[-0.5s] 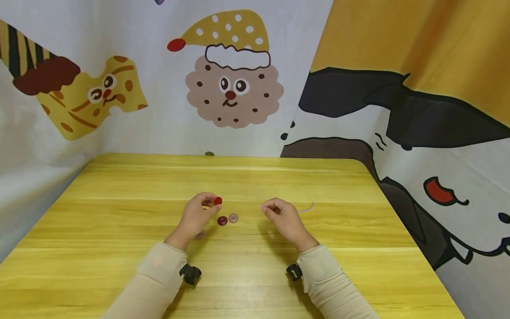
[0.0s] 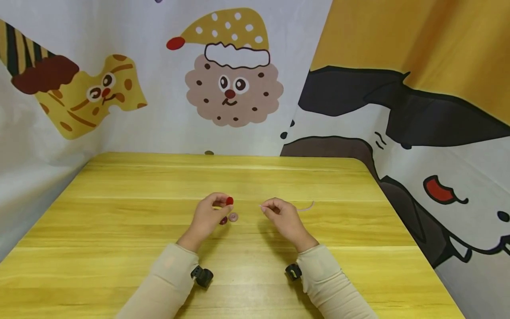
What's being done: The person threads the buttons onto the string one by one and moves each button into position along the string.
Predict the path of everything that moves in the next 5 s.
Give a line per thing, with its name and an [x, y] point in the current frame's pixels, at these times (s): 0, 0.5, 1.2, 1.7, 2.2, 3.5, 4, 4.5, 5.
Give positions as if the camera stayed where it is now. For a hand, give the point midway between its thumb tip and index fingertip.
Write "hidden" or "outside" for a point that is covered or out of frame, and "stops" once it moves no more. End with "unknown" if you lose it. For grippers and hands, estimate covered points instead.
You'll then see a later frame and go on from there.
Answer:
red button: [229, 201] [240, 204] [249, 206] [252, 207] [253, 208] stops
left hand: [233, 204] [244, 207] [252, 208] [255, 209] [256, 210] [258, 212] stops

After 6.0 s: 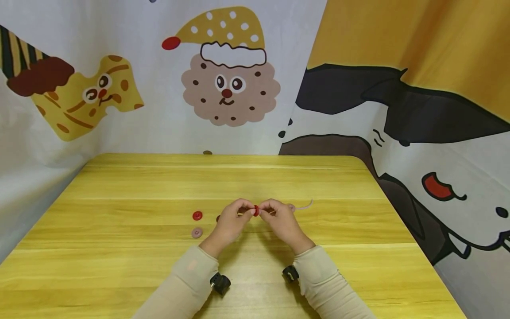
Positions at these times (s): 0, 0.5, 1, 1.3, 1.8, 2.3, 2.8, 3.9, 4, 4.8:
red button: [256, 211] [255, 210] [255, 210] [256, 210] [257, 211] [263, 211] [270, 209] [282, 205] [283, 205] [288, 206]
thin pink string: [298, 208] [298, 208] [298, 209] [297, 208] [297, 209] [297, 209] [265, 209] [275, 207] stops
right hand: [259, 211] [258, 211] [256, 211] [254, 213] [255, 213] [262, 213] [270, 211] [283, 208] [283, 208] [288, 208]

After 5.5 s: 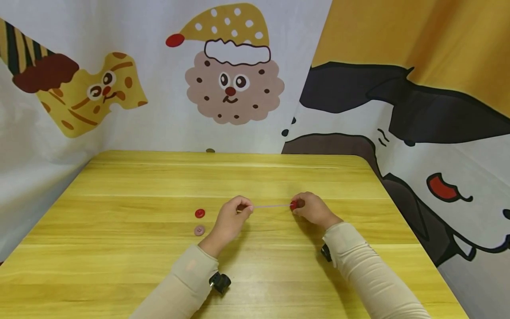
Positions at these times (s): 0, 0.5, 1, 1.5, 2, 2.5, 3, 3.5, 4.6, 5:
thin pink string: [282, 206] [283, 205] [283, 206] [283, 208] [282, 210] [272, 211] [274, 212] stops
left hand: [254, 209] [254, 208] [255, 208] [256, 209] [257, 210] [258, 211] [259, 211] [259, 212] [245, 205] [229, 200]
right hand: [294, 208] [296, 208] [296, 209] [296, 207] [287, 207] [273, 209] [264, 210] stops

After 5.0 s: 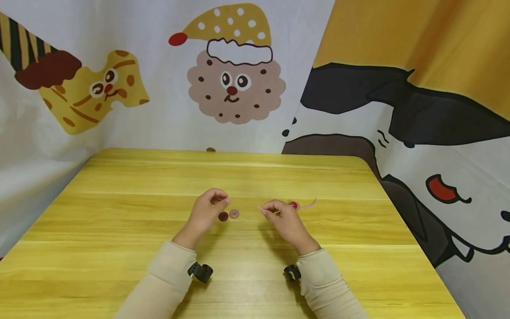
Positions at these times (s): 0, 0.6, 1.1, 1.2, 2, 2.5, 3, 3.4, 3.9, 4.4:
pale pink button: [200, 229] [200, 229] [200, 229] [200, 229] [200, 229] [199, 229] [200, 229] [200, 229] [201, 226] [206, 217]
thin pink string: [276, 213] [276, 212] [276, 212] [276, 212] [276, 212] [276, 212] [277, 212] [277, 212] [301, 208] [301, 207]
left hand: [230, 199] [212, 204] [207, 214] [206, 216] [203, 227] [202, 234] [202, 234] [202, 235] [202, 232] [209, 221]

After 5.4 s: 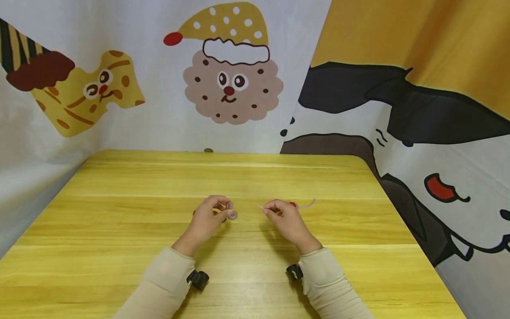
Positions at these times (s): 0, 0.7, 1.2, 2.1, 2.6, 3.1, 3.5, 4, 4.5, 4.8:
pale pink button: [229, 205] [246, 207] [253, 207] [257, 208] stops
left hand: [233, 211] [249, 209] [257, 209] [261, 211] stops

